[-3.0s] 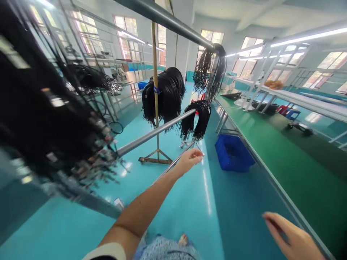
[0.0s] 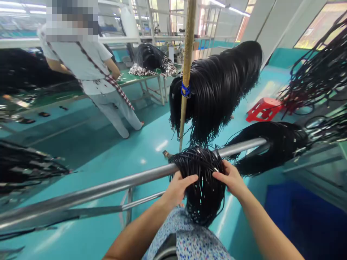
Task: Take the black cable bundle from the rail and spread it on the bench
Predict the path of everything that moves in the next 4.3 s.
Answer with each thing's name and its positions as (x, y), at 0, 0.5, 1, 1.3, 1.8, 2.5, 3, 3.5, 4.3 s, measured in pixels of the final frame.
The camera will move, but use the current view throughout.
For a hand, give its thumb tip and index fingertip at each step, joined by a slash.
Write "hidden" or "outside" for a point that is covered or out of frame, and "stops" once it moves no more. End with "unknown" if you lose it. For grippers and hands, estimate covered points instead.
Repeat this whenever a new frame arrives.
black cable bundle: (203, 173) (195, 170) (195, 175) (207, 174) (209, 163) (204, 166) (205, 161) (206, 167) (201, 160)
left hand: (198, 174)/(198, 171) (170, 180)/(170, 182) (196, 180)/(195, 175) (190, 177)/(190, 174) (221, 176)/(214, 169) (204, 169)/(205, 168) (199, 168)/(203, 170) (192, 178)/(192, 177) (178, 158)/(188, 151)
right hand: (213, 173)/(214, 164) (218, 160)/(217, 161) (201, 180)/(198, 167) (228, 159)/(229, 159) (232, 167)/(229, 162) (237, 169)/(237, 163) (197, 208)/(206, 190) (216, 212)/(213, 205) (196, 196)/(195, 196)

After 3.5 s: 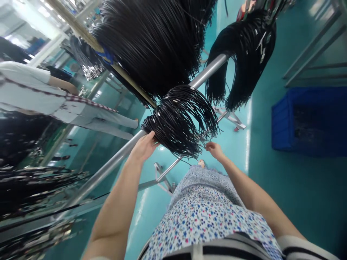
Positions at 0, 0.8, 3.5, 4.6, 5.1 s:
black cable bundle: (180, 119) (177, 116) (177, 122) (154, 100) (220, 121)
left hand: (153, 132)/(158, 132) (147, 126)/(153, 114) (137, 128)/(137, 122) (145, 106)/(155, 94) unknown
right hand: (209, 149)/(205, 146) (185, 146)/(185, 147) (212, 118)/(214, 113) (138, 88)/(150, 83) unknown

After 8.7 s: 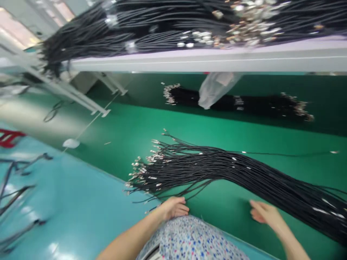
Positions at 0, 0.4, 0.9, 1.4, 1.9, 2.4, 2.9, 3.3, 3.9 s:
black cable bundle: (228, 166) (228, 166) (230, 164) (216, 161) (212, 182) (208, 173) (215, 173) (224, 172) (222, 175)
left hand: (184, 198)/(185, 202) (169, 197)/(173, 204) (151, 166)/(150, 165) (178, 162)/(179, 157) (193, 197)/(200, 188) (226, 179)/(232, 168) (258, 165)/(257, 158) (282, 186)/(276, 166) (276, 193)/(274, 190)
right hand: (250, 203)/(250, 208) (182, 187)/(184, 189) (177, 169)/(176, 170) (236, 174)/(237, 168) (238, 216)/(232, 200) (304, 224)/(305, 211) (301, 180)/(299, 171) (284, 222)/(280, 201) (346, 244)/(346, 242)

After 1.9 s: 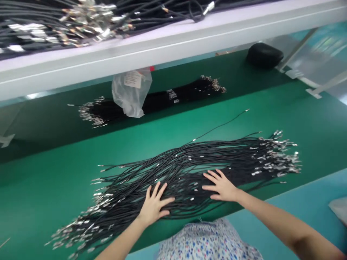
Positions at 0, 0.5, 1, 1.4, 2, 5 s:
black cable bundle: (187, 177) (181, 171) (185, 168) (190, 164) (190, 167) hidden
left hand: (170, 211)/(174, 196) (191, 172)/(192, 158) (210, 142)/(208, 135) (230, 148)/(221, 134) (229, 156)/(228, 154) outside
right hand: (212, 196)/(203, 186) (250, 168)/(247, 159) (238, 137)/(234, 130) (240, 176)/(233, 162) (270, 165)/(270, 163) unknown

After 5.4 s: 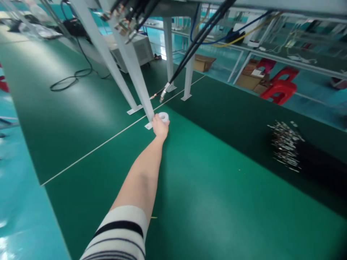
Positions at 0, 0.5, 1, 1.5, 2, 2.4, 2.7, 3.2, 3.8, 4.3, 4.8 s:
white tape roll: (163, 118) (175, 127) (181, 138) (187, 149) stops
left hand: (169, 121)/(159, 114) (177, 134)/(167, 120) outside outside outside unknown

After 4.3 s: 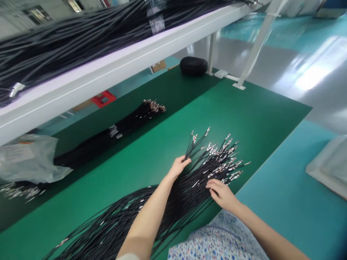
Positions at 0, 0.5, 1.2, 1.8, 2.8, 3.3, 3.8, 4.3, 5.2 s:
small bunch of black cables: (189, 152) (186, 159) (205, 161) (200, 161) (202, 168) (170, 164) (164, 171) (189, 177) (189, 174)
left hand: (191, 160)/(189, 163) (188, 167)/(186, 173) (206, 163)/(202, 165) (205, 169)/(199, 166) (205, 174)/(204, 171) (173, 163)/(175, 167) (166, 173)/(170, 174) (195, 180)/(197, 177) (195, 178)/(197, 178)
right hand: (211, 189)/(206, 188) (196, 147)/(191, 145) (208, 163)/(208, 161) (198, 166)/(205, 166) (204, 163)/(204, 164) (206, 197)/(202, 182) (205, 200)/(203, 200) (197, 202)/(192, 199) (219, 198)/(221, 208)

